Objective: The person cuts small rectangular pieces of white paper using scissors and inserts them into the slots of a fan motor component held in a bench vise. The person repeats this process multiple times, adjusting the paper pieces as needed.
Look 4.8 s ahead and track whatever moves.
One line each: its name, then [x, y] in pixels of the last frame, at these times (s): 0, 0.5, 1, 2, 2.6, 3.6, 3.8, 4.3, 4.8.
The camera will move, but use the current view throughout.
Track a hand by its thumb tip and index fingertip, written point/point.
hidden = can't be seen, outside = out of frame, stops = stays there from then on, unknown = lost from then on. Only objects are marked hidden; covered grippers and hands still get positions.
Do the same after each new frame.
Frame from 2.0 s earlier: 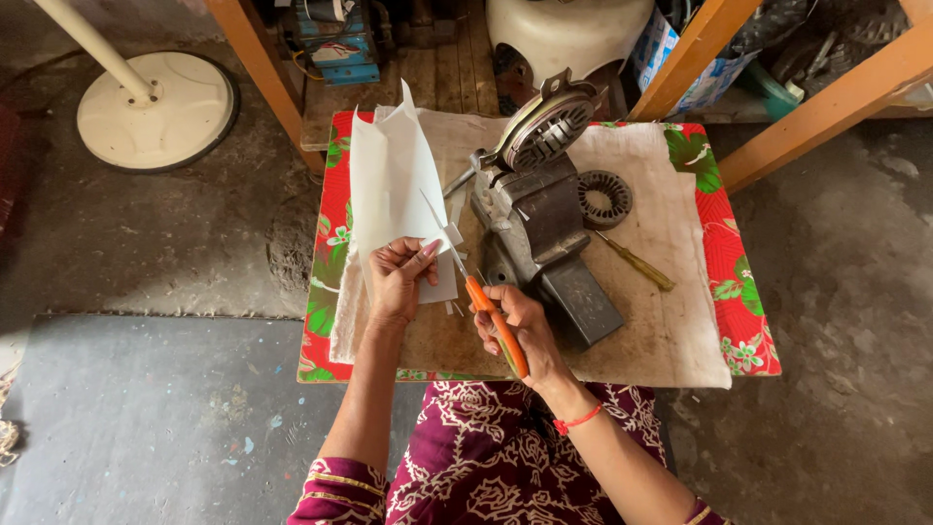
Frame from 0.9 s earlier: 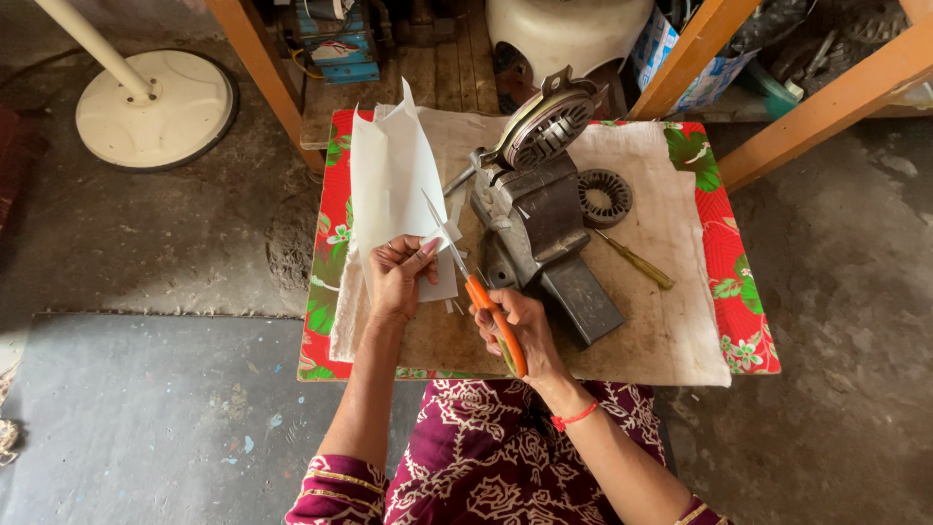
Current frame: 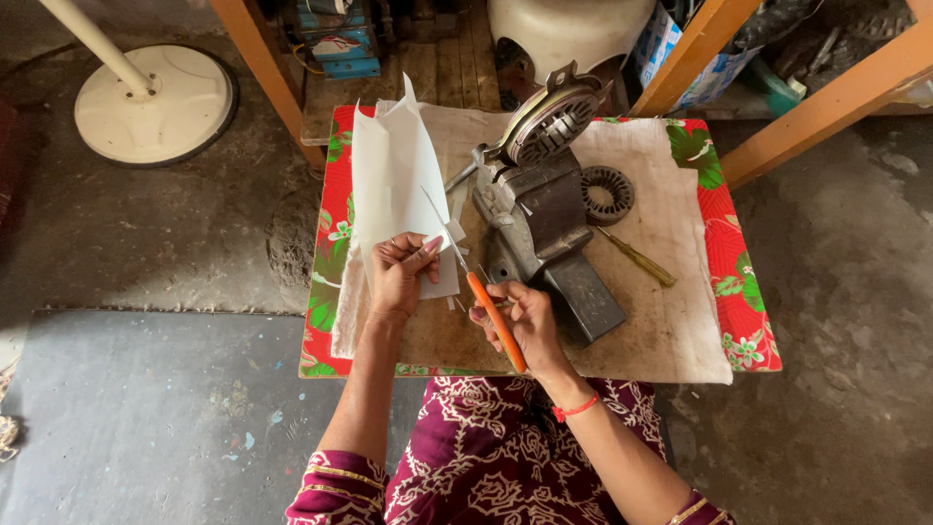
orange-handled scissors: [478, 289] [488, 292] [479, 314] [477, 313] [508, 320] stops
small white paper piece: [453, 232] [450, 243] [450, 240] [450, 235] [442, 231] [468, 244] [466, 243] [460, 245] [464, 252]
left hand: [433, 244]/[434, 249] [442, 247]/[440, 251] [439, 243]/[439, 238] [463, 244]/[435, 228] [438, 234]/[443, 231] [464, 253]/[471, 249] [464, 251]/[471, 249] [456, 251]/[460, 254] [461, 257]/[464, 260]
right hand: [484, 312]/[484, 297] [475, 315]/[486, 299] [483, 336]/[498, 305] [476, 337]/[497, 306] [500, 351]/[507, 320] [495, 361]/[507, 307] [497, 358]/[506, 307] [509, 361]/[513, 316] [508, 351]/[507, 311]

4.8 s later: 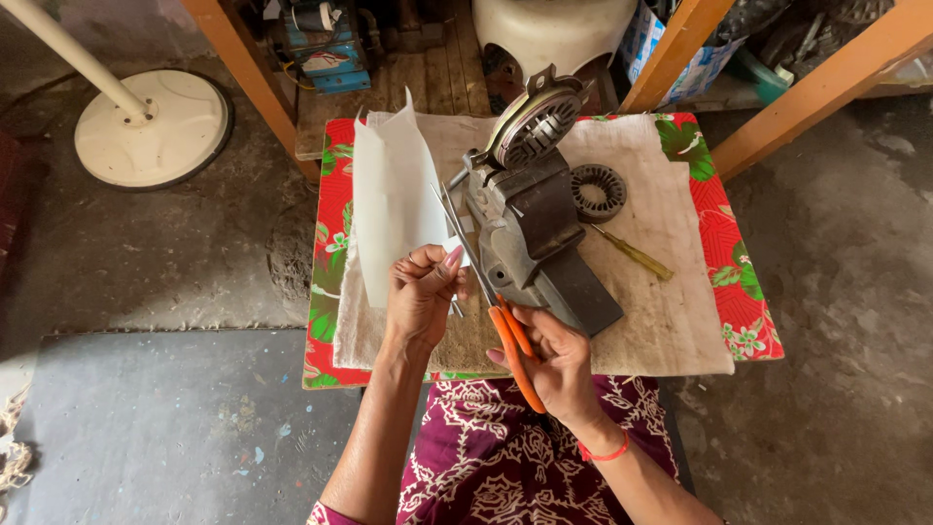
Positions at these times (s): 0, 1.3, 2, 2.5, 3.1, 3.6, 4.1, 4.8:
small white paper piece: [456, 251] [469, 275] [529, 237] [545, 216] [541, 213] [534, 162] stops
left hand: [453, 256]/[456, 258] [464, 279]/[467, 277] [519, 236]/[522, 233] [534, 217]/[537, 213] [533, 203]/[535, 204] [537, 199]/[451, 141] [543, 191]/[496, 140] [551, 194]/[500, 141]
right hand: [505, 346]/[502, 307] [495, 302]/[496, 267] [537, 248]/[544, 210] [552, 222]/[556, 195] [546, 212]/[552, 210] [543, 164]/[549, 166] [535, 157]/[543, 162] [541, 168]/[552, 152]

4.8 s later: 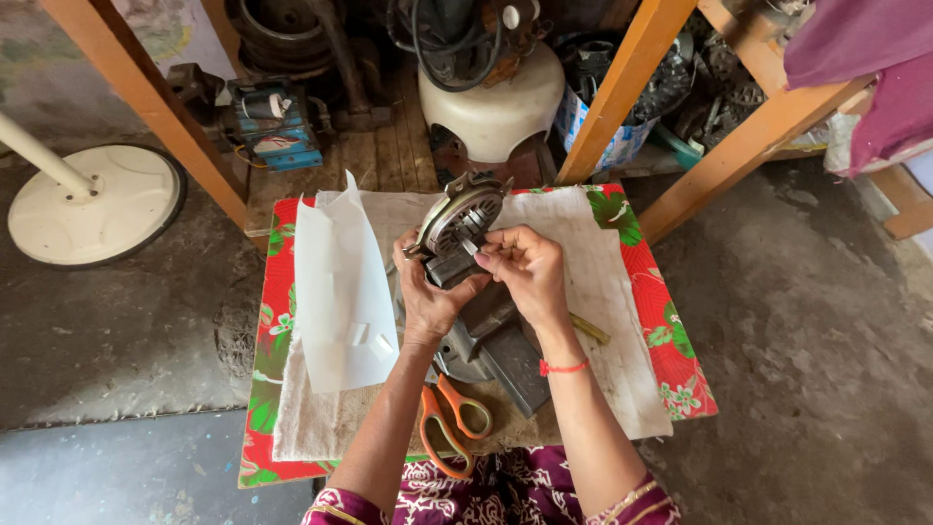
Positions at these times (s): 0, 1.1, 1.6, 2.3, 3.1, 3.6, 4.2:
left hand: [487, 279]/[437, 233] [491, 280]/[451, 242] [490, 283]/[453, 247] [488, 279]/[449, 244] stops

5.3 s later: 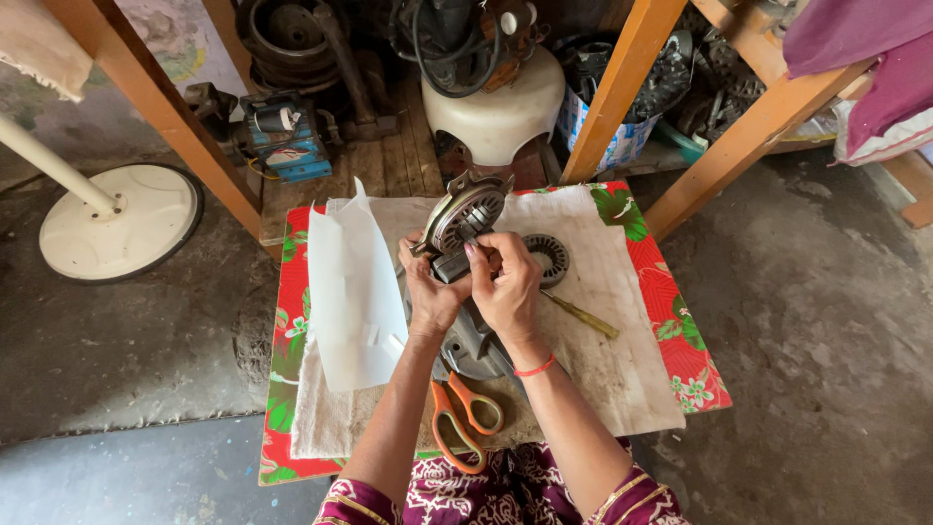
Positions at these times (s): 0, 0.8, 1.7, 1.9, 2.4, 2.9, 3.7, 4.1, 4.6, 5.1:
small white paper piece: [468, 238] [469, 237] [497, 274] [482, 295] [488, 303] [473, 302] [473, 241] [470, 240] [474, 247] [473, 247]
left hand: [481, 268]/[451, 242] [482, 268]/[452, 244] [451, 287]/[417, 273] [489, 309]/[485, 292] [487, 306]/[484, 289] [480, 303]/[466, 302] [492, 270]/[443, 218] [485, 265]/[442, 237] [497, 271]/[446, 240] [500, 271]/[447, 234]
right hand: [469, 246]/[481, 244] [475, 243]/[483, 249] [511, 282]/[513, 288] [503, 312]/[504, 314] [498, 323]/[496, 285] [479, 329]/[477, 292] [484, 241]/[486, 243] [474, 241]/[480, 243] [473, 257]/[485, 244] [477, 251]/[498, 248]

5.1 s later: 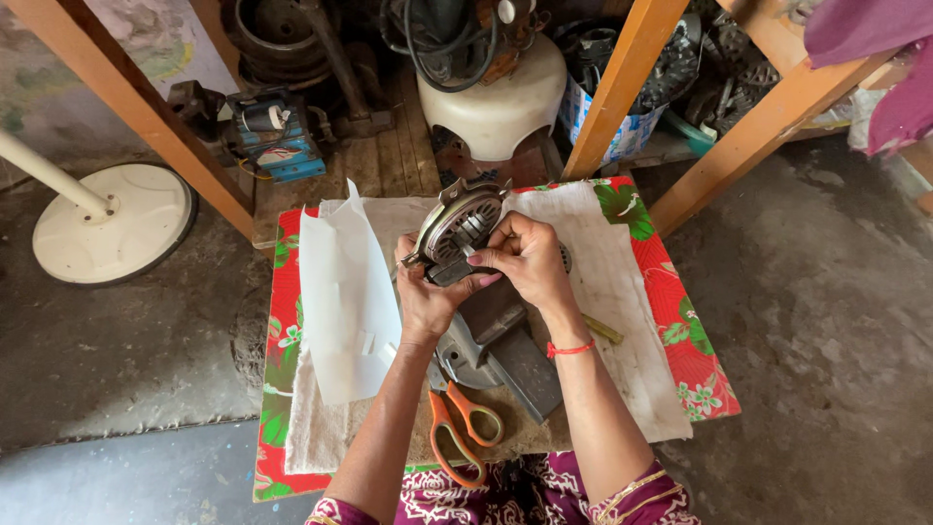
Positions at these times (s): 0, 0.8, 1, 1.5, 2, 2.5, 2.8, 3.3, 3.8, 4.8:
left hand: [496, 277]/[440, 238] [494, 277]/[449, 234] [492, 277]/[450, 239] [478, 264]/[440, 245] [478, 269]/[441, 242] [479, 275]/[437, 248] [476, 271]/[439, 245] [476, 273]/[445, 247] [476, 266]/[438, 247] [482, 280]/[444, 245]
right hand: [473, 255]/[494, 251] [470, 251]/[491, 253] [466, 248]/[488, 253] [471, 250]/[478, 249] [473, 245]/[481, 251] [476, 244]/[485, 255] [475, 246]/[480, 253] [470, 255]/[472, 249] [466, 254]/[474, 254] [471, 243]/[481, 248]

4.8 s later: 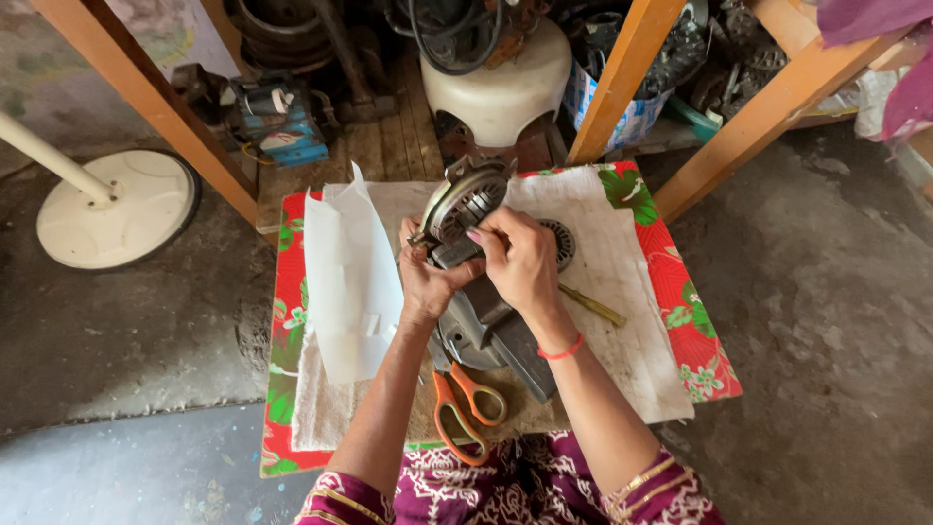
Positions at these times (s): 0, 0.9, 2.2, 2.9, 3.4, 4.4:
right hand: [476, 224]/[486, 229] [468, 231]/[505, 216] [468, 238]/[485, 227] [475, 240]/[480, 233] [476, 239]/[483, 234] [478, 237]/[477, 228]

